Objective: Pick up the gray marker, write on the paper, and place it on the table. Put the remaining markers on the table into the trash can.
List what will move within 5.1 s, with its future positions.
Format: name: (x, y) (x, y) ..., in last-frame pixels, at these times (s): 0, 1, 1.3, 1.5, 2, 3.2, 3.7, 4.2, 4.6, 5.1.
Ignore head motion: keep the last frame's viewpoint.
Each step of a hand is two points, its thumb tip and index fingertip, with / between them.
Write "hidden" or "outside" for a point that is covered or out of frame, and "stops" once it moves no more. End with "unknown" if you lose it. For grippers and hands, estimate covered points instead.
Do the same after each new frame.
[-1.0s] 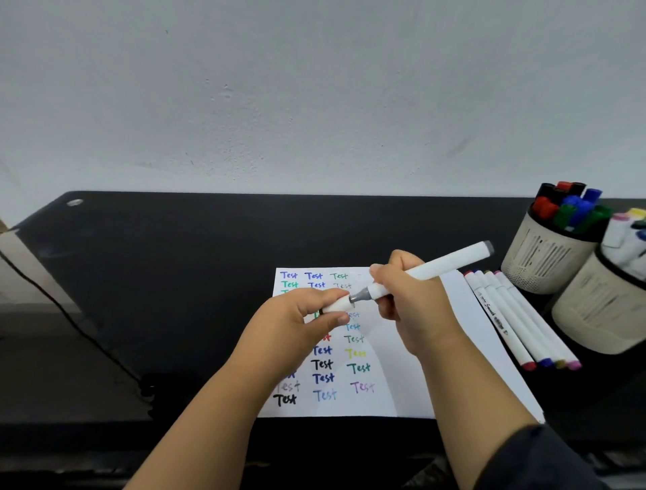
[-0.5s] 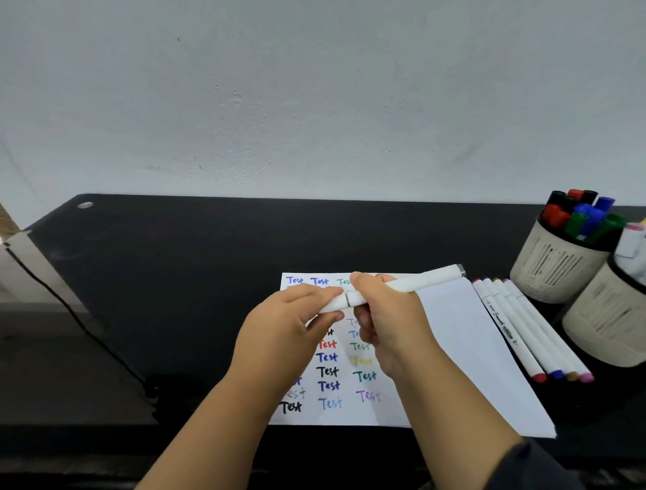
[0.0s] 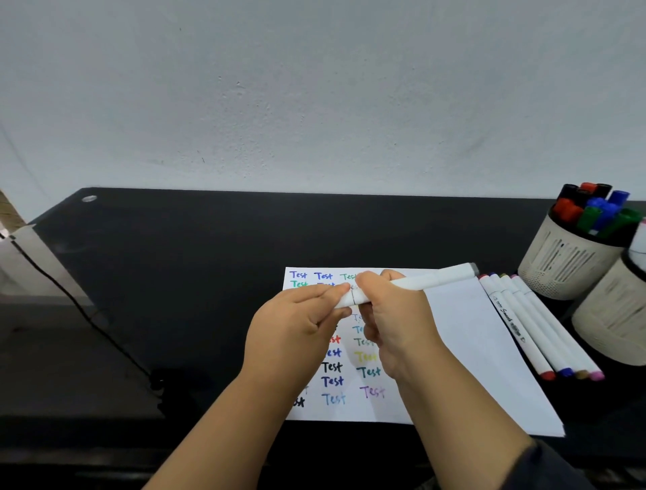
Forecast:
gray marker with white barrel: (402, 285) (396, 301) (480, 306) (501, 312) (497, 306) (493, 309) (498, 310) hidden hidden hidden
bunch of white markers: (540, 326) (540, 326) (540, 326) (540, 326) (540, 326) (535, 319) (525, 314) (548, 336) outside outside
left hand: (347, 302)/(348, 287) (338, 297)/(338, 267) (398, 320)/(385, 285) (414, 325)/(396, 289) (413, 328)/(397, 291) (411, 328)/(396, 292) (411, 332)/(397, 298) (447, 341)/(438, 322) (626, 452)/(599, 417) outside
right hand: (356, 281)/(367, 293) (384, 298)/(377, 287) (497, 317)/(493, 326) (518, 330)/(512, 310) (509, 330)/(516, 301) (517, 344)/(541, 309) (524, 348)/(528, 327) (554, 370)/(550, 337) outside outside

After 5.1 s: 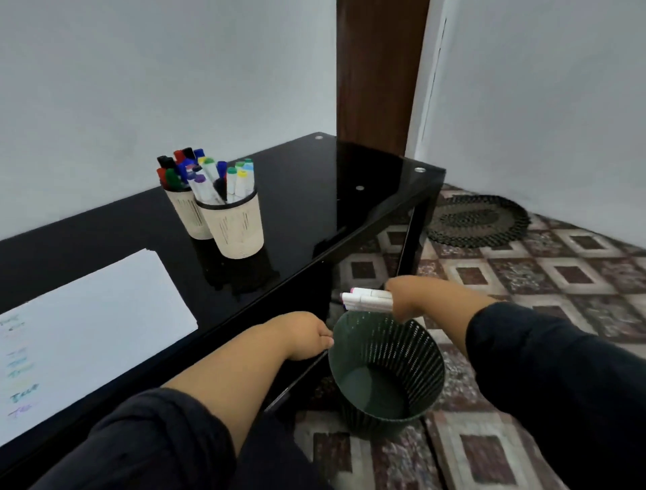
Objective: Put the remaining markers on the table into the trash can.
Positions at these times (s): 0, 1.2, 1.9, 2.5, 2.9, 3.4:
bunch of white markers: (376, 300) (362, 393) (362, 393) (362, 393) (362, 393) hidden
white paper with colored test words: (81, 338) (81, 338) (81, 338) (81, 338) (80, 337) (106, 309)
left hand: (334, 337)/(334, 331) (346, 308)/(346, 302) (141, 330)/(144, 302) outside outside (15, 399)/outside
right hand: (396, 317)/(390, 297) (373, 301)/(372, 296) (210, 311)/(201, 287) (147, 362)/(144, 295) (155, 344)/(165, 281) (173, 306)/(180, 261)

